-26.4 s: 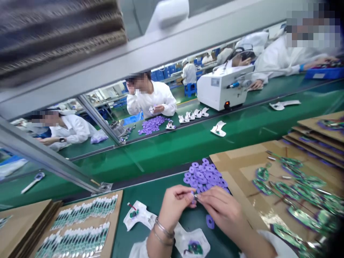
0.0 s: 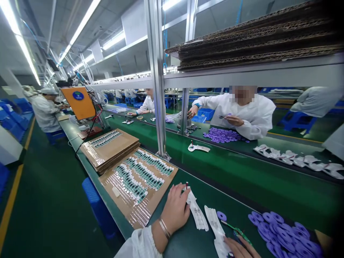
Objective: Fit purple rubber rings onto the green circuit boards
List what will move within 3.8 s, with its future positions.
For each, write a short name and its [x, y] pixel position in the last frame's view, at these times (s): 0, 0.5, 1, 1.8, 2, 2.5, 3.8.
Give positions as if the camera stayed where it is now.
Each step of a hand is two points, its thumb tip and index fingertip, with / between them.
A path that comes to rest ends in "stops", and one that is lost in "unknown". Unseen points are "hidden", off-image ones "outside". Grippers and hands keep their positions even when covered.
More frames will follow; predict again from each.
green circuit board with wires: [240, 233] [240, 233] [240, 233] [245, 229] [305, 255] outside [280, 214]
left hand: [186, 205]/[192, 191] [191, 210]/[199, 204] [197, 219]/[207, 216] [225, 217]/[228, 218] [234, 223]/[236, 212] [258, 234]/[260, 231] [265, 215]/[268, 202]

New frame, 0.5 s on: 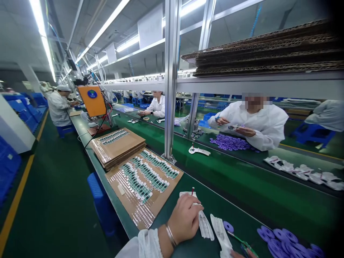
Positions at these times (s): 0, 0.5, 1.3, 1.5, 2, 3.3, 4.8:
purple rubber ring: [228, 226] [228, 226] [228, 226] [228, 226] hidden [228, 227] [293, 250]
green circuit board with wires: [246, 245] [246, 245] [253, 242] outside outside [295, 230] outside
white plastic housing with circuit board: [198, 151] [198, 151] [198, 151] [198, 151] [198, 151] [198, 151] [226, 190]
left hand: [197, 216]/[205, 211] [203, 226]/[214, 224] [232, 228]/[235, 228] [241, 235]/[243, 224] [267, 250]/[269, 246] [278, 230]/[282, 216] [235, 192]/[238, 179]

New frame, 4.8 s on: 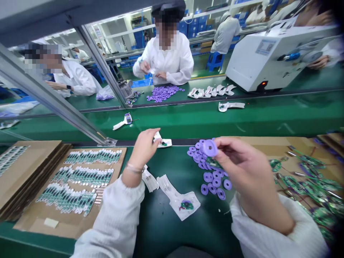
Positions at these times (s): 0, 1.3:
purple rubber ring: [209, 148] [201, 162]
green circuit board with wires: [219, 162] [222, 171]
white plastic housing with circuit board: [162, 142] [205, 141]
left hand: [163, 142]/[162, 129] [202, 143]/[200, 131]
right hand: [210, 150]/[208, 148] [203, 163]/[201, 162]

